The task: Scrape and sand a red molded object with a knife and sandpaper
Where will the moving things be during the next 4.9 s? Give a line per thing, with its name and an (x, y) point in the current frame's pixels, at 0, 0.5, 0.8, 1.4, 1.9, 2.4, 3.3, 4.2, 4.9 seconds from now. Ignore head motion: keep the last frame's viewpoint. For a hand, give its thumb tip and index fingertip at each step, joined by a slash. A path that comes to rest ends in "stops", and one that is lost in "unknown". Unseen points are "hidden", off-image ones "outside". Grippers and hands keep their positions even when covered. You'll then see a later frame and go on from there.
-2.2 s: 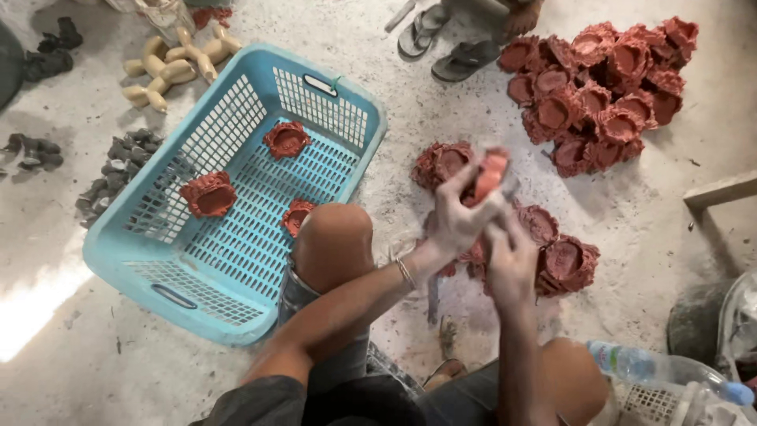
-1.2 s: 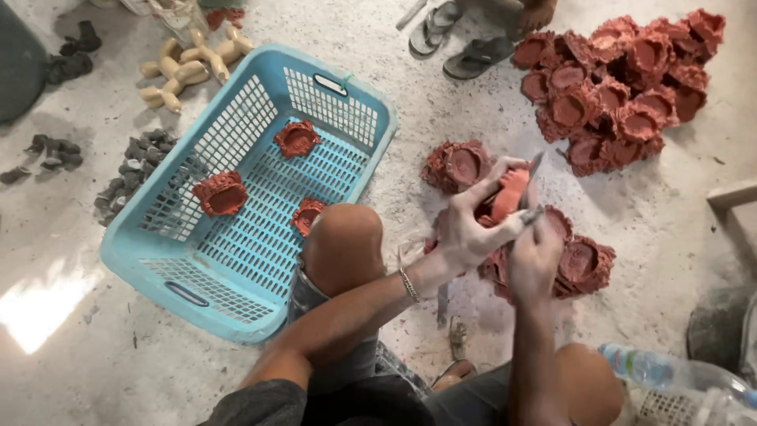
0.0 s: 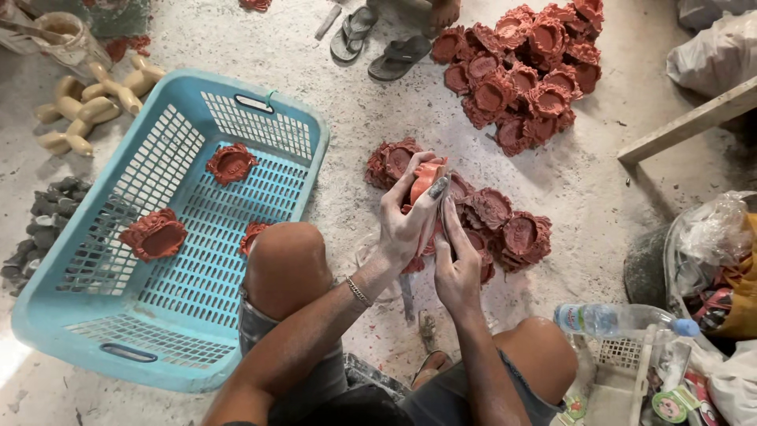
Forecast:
red molded dish with flat base: (426, 193) (414, 180) (412, 177) (415, 188) (426, 176) (443, 182) (411, 171) (419, 168) (438, 186)
flat gray sandpaper-covered blade: (445, 213) (425, 210) (409, 219) (438, 178) (450, 174) (467, 197) (432, 229) (420, 245) (453, 224)
left hand: (442, 183)/(439, 158) (435, 174)/(432, 141) (420, 177)/(418, 142) (413, 160)/(415, 139) (448, 183)/(436, 149) (464, 206)/(446, 153) (438, 168)/(424, 137) (443, 187)/(436, 151) (457, 192)/(448, 160)
right hand: (441, 237)/(444, 200) (437, 238)/(436, 192) (426, 257)/(419, 209) (436, 230)/(430, 189) (439, 232)/(433, 191) (454, 219)/(447, 191) (423, 266)/(417, 218) (432, 256)/(422, 213) (448, 233)/(447, 196)

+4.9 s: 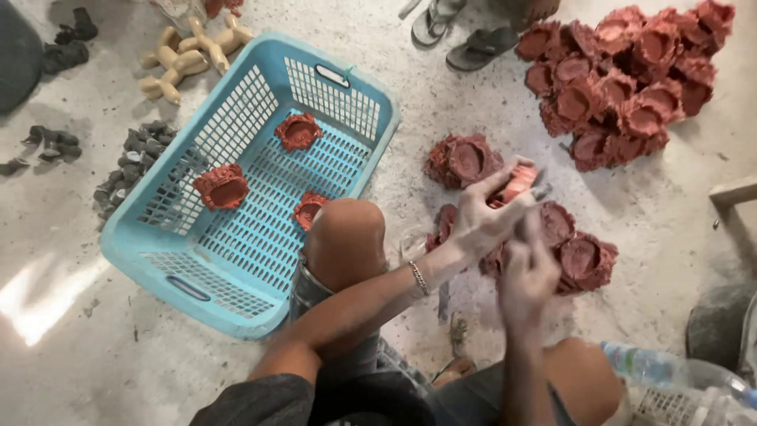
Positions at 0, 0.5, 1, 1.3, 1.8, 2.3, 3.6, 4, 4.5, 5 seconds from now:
red molded dish with flat base: (516, 186) (514, 180) (496, 193) (510, 207) (494, 196) (497, 198) (507, 204) (509, 208) (517, 218) (523, 223)
flat gray sandpaper-covered blade: (524, 227) (532, 185) (500, 217) (522, 217) (485, 233) (514, 190) (515, 214) (526, 202) (539, 187) (550, 192)
left hand: (537, 195)/(531, 160) (536, 191)/(526, 162) (497, 139)/(528, 162) (514, 177)/(525, 162) (500, 171)/(519, 159) (499, 167)/(504, 190) (513, 177)/(524, 163) (513, 181)/(525, 161) (519, 191)/(525, 173) (527, 199)/(535, 179)
right hand: (516, 236)/(523, 198) (514, 233)/(514, 194) (494, 249)/(505, 207) (507, 248)/(527, 209) (487, 264)/(493, 220) (503, 241)/(503, 193) (512, 239)/(521, 193) (504, 236)/(516, 191) (517, 226)/(532, 187) (524, 232)/(530, 199)

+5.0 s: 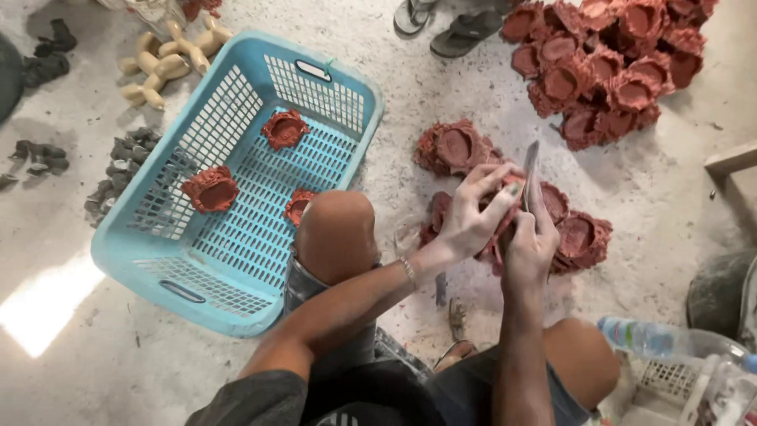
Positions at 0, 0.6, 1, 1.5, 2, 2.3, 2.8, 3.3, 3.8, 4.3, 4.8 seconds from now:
red molded dish with flat base: (506, 211) (491, 187) (487, 215) (494, 222) (490, 220) (506, 213) (515, 235) (494, 223) (478, 164) (462, 159) (462, 155)
flat gray sandpaper-covered blade: (530, 178) (498, 212) (520, 170) (568, 197) (500, 272) (491, 269) (544, 191) (551, 204) (471, 225) (481, 207) (473, 213)
left hand: (508, 187)/(516, 166) (491, 164)/(501, 159) (492, 181)/(504, 188) (509, 181)/(517, 195) (498, 170)/(523, 170) (498, 170)/(516, 169) (496, 192)/(524, 191) (489, 170)/(512, 197) (484, 150)/(476, 120) (453, 163)/(440, 132) (446, 154)/(438, 141)
right hand: (507, 219)/(510, 186) (497, 222)/(500, 194) (502, 217)/(518, 178) (533, 230)/(552, 198) (519, 231)/(517, 223) (519, 228)/(505, 242) (542, 230)/(538, 216) (530, 223)/(561, 199) (478, 233)/(481, 198) (474, 224)/(471, 196) (484, 227)/(486, 195)

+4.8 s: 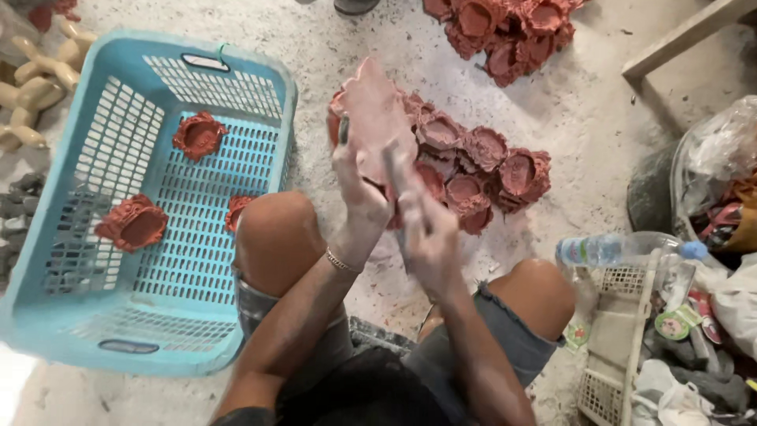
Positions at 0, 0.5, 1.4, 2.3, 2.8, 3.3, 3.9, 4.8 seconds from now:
red molded dish with flat base: (373, 121) (367, 120) (377, 130) (394, 133) (406, 142) (406, 136) (383, 136) (394, 125)
flat gray sandpaper-covered blade: (394, 183) (380, 196) (405, 194) (417, 207) (421, 206) (424, 184) (406, 199) (395, 213)
left hand: (355, 124)/(345, 112) (331, 137)/(350, 129) (391, 136)/(371, 108) (412, 135)/(382, 105) (413, 135)/(391, 109) (410, 140)/(390, 113) (385, 133)/(379, 113) (387, 131)/(381, 104)
right hand: (407, 195)/(402, 160) (405, 214)/(393, 205) (422, 192)/(406, 163) (437, 186)/(400, 181) (428, 188)/(410, 182) (425, 207)/(404, 177) (434, 201)/(403, 166) (418, 196)/(405, 184)

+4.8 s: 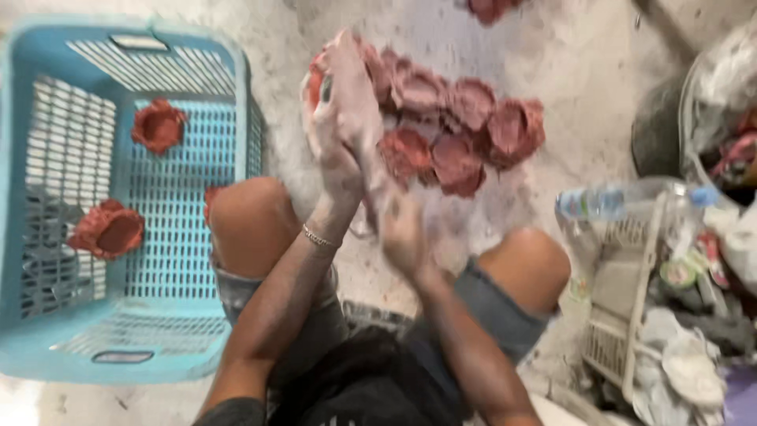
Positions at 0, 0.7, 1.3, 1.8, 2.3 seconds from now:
red molded dish with flat base: (349, 97) (357, 109) (383, 126) (389, 129) (395, 131)
flat gray sandpaper-covered blade: (369, 195) (426, 133) (410, 166) (417, 162) (418, 172)
left hand: (340, 106)/(332, 72) (330, 92)/(333, 68) (393, 118)/(371, 97) (393, 124)/(367, 104) (401, 133)/(372, 108)
right hand: (392, 174)/(377, 161) (427, 153)/(427, 127) (393, 181)/(382, 170) (394, 183)/(388, 167) (396, 183)/(395, 165)

